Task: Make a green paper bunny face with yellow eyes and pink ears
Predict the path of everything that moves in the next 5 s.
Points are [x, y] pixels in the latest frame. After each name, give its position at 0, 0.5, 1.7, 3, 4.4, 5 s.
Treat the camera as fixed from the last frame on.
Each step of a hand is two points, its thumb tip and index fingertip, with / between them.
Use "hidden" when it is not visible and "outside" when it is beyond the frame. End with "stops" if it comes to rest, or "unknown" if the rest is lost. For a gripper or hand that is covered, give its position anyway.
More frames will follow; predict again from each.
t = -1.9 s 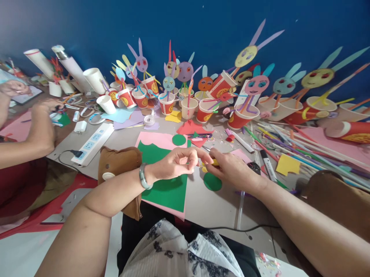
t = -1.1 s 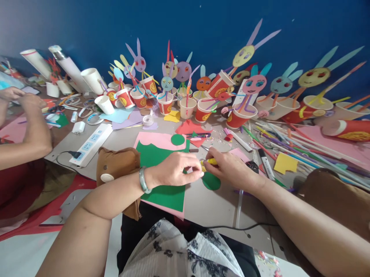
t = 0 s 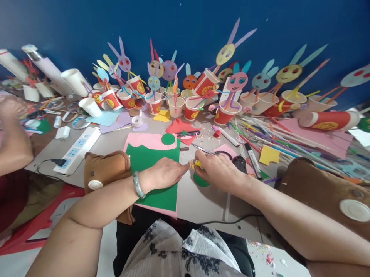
yellow glue stick: [198, 163] [198, 159] [199, 158] [199, 161] [197, 150] [191, 159]
left hand: [180, 172]/[189, 166] [182, 171]/[186, 170] [180, 171]/[186, 168] [180, 172]/[189, 166] [188, 166]/[185, 165] [188, 155]/[191, 155]
right hand: [198, 163]/[199, 161] [196, 158]/[199, 156] [195, 158]/[197, 156] [197, 161]/[198, 159] [195, 148]/[197, 148] [191, 163]/[189, 161]

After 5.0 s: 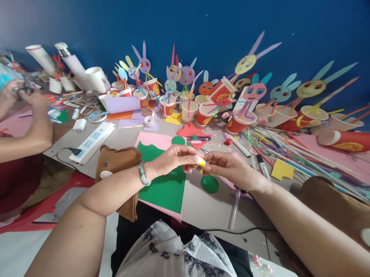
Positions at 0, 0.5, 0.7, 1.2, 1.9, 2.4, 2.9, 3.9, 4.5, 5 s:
yellow glue stick: [202, 163] [202, 166] [201, 165] [199, 166] [198, 169] [198, 172] [198, 174] [199, 170] [200, 166] [201, 162]
left hand: [201, 159]/[203, 159] [200, 160]/[206, 162] [200, 157]/[205, 162] [200, 157]/[202, 165] [198, 155]/[201, 167] [201, 163]/[198, 169] [202, 167]/[198, 172] [201, 160]/[203, 168] [201, 156]/[197, 163] [196, 151]/[190, 158]
right hand: [203, 167]/[200, 165] [203, 172]/[196, 167] [202, 172]/[196, 168] [201, 174]/[195, 172] [199, 176]/[194, 170] [197, 177]/[193, 171] [197, 177]/[192, 175] [199, 176]/[195, 172] [199, 170]/[194, 166] [200, 166]/[197, 162]

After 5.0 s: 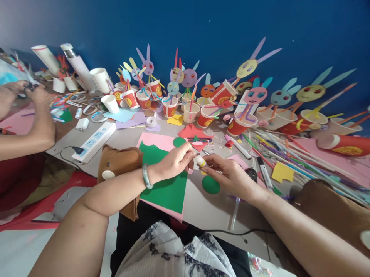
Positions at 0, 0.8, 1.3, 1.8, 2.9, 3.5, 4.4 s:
yellow glue stick: [202, 163] [251, 136] hidden hidden [214, 170] [216, 167] [218, 171]
left hand: [199, 152]/[192, 159] [199, 168]/[196, 167] [202, 169]/[188, 173] [201, 177]/[190, 176] [199, 189]/[200, 176] [200, 190]/[203, 174] [201, 191]/[201, 175]
right hand: [202, 167]/[198, 163] [246, 139]/[249, 138] unknown

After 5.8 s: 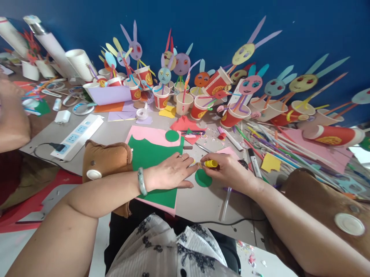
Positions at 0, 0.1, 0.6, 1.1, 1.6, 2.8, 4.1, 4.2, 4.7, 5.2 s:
yellow glue stick: [210, 164] [208, 164] [208, 163] [211, 160] [210, 159] [210, 162] [210, 158] [209, 158] [205, 160] [204, 160]
left hand: [193, 185]/[196, 168] [193, 185]/[195, 168] [194, 185]/[196, 168] [194, 186]/[195, 168] [194, 187]/[195, 168] [194, 187]/[195, 168] [193, 188]/[197, 167] [193, 189]/[196, 167] [194, 192]/[196, 169] [194, 192]/[197, 168]
right hand: [205, 166]/[201, 164] [204, 165]/[200, 163] [203, 164]/[200, 163] [204, 160]/[202, 160] [203, 160]/[201, 160] [204, 163]/[201, 162] [202, 158]/[199, 155] [201, 159]/[198, 156] stops

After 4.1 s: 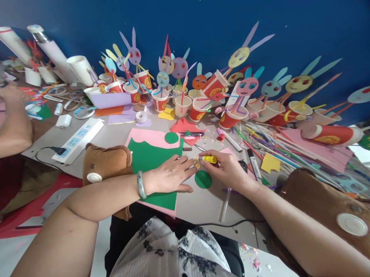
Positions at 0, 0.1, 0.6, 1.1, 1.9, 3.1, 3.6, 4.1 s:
left hand: [193, 190]/[196, 169] [193, 191]/[196, 169] [194, 193]/[196, 170] [194, 194]/[197, 170] [192, 194]/[197, 169] [192, 196]/[197, 170] stops

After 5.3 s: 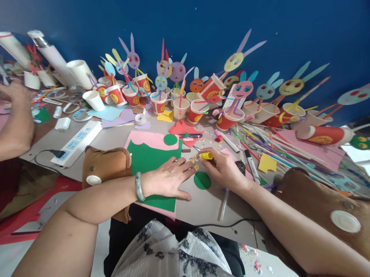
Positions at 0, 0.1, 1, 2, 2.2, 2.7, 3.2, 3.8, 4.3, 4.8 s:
yellow glue stick: [206, 155] [203, 159] [201, 157] [217, 143] [222, 151] [194, 205] [183, 198] [244, 138] [251, 154] [251, 154]
left hand: [192, 200]/[197, 171] [192, 199]/[197, 171] [191, 199]/[197, 171] [192, 199]/[196, 172] [192, 198]/[196, 172] [187, 174]/[192, 172] stops
right hand: [200, 158]/[198, 155] [199, 160]/[197, 158] [199, 158]/[196, 156] [216, 149]/[221, 141] [218, 160]/[217, 151] [203, 201]/[195, 203] [190, 192]/[183, 195] [243, 144]/[250, 139] [258, 150]/[269, 149] [214, 166]/[213, 171]

